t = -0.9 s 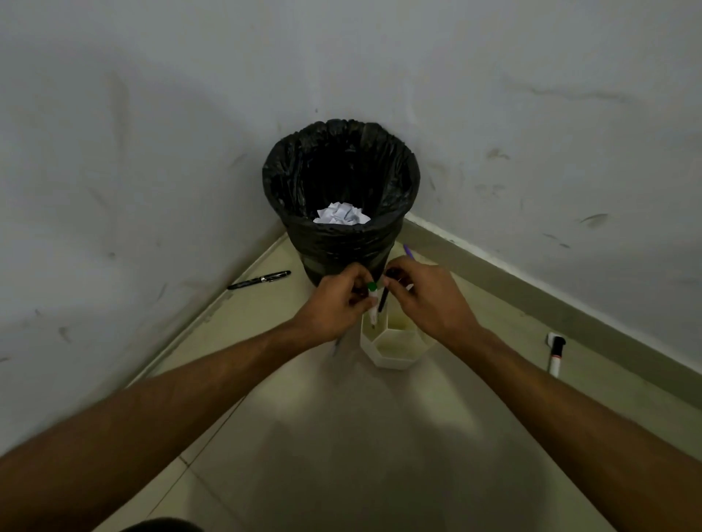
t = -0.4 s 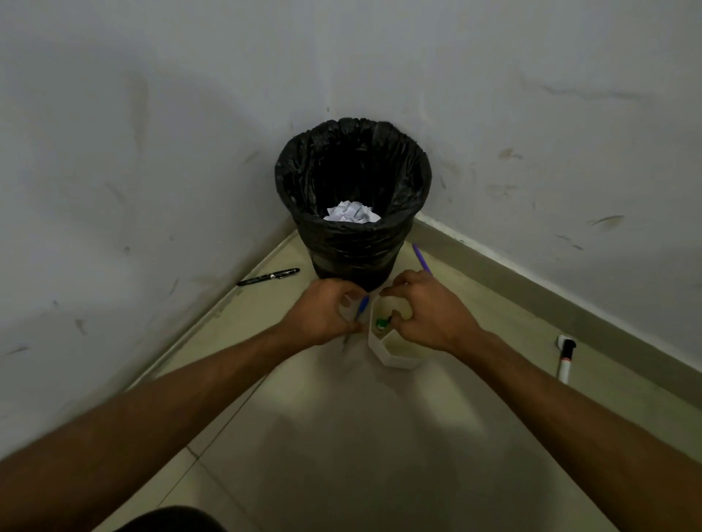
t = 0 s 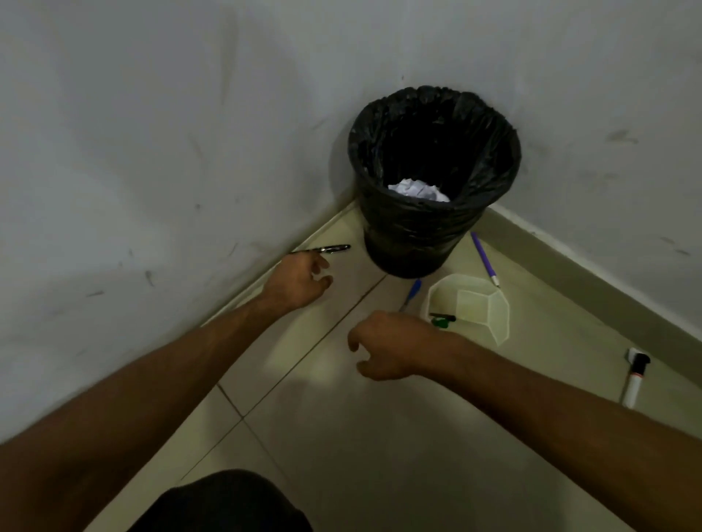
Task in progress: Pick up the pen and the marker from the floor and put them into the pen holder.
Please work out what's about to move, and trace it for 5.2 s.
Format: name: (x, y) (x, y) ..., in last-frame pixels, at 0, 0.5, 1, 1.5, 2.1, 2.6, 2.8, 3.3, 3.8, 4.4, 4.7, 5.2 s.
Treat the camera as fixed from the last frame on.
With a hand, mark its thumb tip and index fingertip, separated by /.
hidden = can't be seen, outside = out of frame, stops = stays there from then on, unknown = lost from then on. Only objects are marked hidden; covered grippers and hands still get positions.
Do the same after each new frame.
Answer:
black pen with silver trim: (321, 250) (333, 265) (321, 275) (392, 227) (515, 280) (501, 316) (497, 330) stops
blue-capped ballpoint pen: (407, 301) (407, 301) (404, 287) (421, 338) (561, 306) (519, 331) (505, 340) stops
purple and white pen: (485, 258) (485, 258) (485, 258) (485, 258) (485, 258) (485, 258) (485, 258) (492, 277) (576, 264) (494, 255) (471, 291) (476, 324)
white marker with black cap: (634, 381) (634, 381) (634, 381) (634, 381) (634, 381) (634, 381) (634, 381) (634, 381) (634, 388) (639, 348) (546, 305) (504, 337)
left hand: (329, 279)/(323, 267) (324, 269)/(324, 255) (316, 278)/(331, 265) (386, 233)/(411, 222) (526, 258)/(529, 248) (515, 309)/(526, 290) (506, 272)/(524, 268) (499, 281)/(511, 271) (591, 273)/(598, 263) (505, 252)/(519, 259) (485, 273)/(497, 265) (482, 319)/(486, 311)
right hand: (359, 366)/(351, 344) (377, 359)/(378, 343) (388, 304)/(389, 290) (410, 337)/(390, 283) (560, 295)/(561, 287) (520, 327)/(520, 315) (583, 349)/(579, 345) (643, 390)/(641, 385) (641, 380)/(656, 372) (629, 316)/(612, 342) (577, 264)/(548, 290) (494, 335)/(489, 323)

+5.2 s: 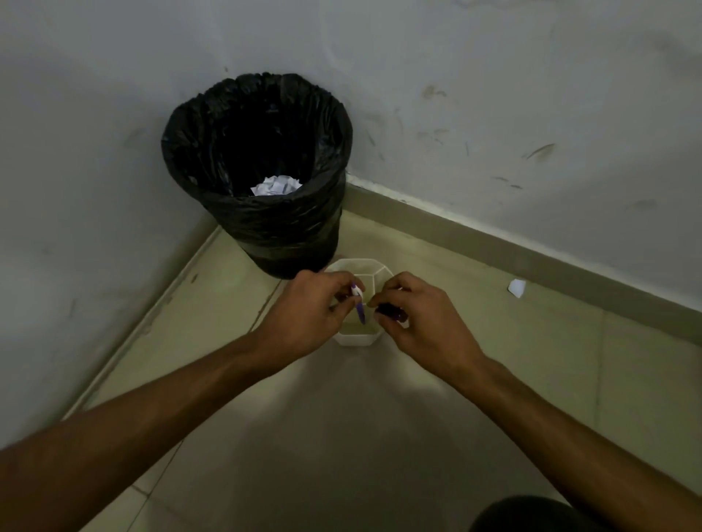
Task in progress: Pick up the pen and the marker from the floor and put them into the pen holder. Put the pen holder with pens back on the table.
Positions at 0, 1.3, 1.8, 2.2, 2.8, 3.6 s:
white octagonal pen holder: (358, 303) (358, 303) (358, 303) (347, 298) (635, 93) hidden
green-capped marker: (324, 312) (324, 312) (324, 312) (310, 307) outside hidden
slim black pen: (332, 310) (332, 310) (332, 310) (319, 312) outside hidden
black pen with silver trim: (391, 305) (391, 305) (391, 305) (377, 298) outside hidden
blue-capped ballpoint pen: (394, 314) (394, 314) (394, 314) (384, 308) outside hidden
purple and white pen: (360, 307) (365, 328) (365, 328) (357, 324) hidden hidden
white marker with black cap: (389, 312) (382, 320) (382, 320) (371, 310) outside hidden
small white paper scrap: (517, 287) (276, 134) hidden hidden hidden hidden
left hand: (361, 302)/(364, 293) (309, 263)/(315, 258) (304, 269)/(312, 268) (292, 292)/(305, 283) (271, 140)/(300, 138) unknown
right hand: (376, 314)/(370, 303) (281, 131)/(282, 124) (383, 326)/(384, 251) (352, 333)/(363, 253) (701, 224)/outside unknown

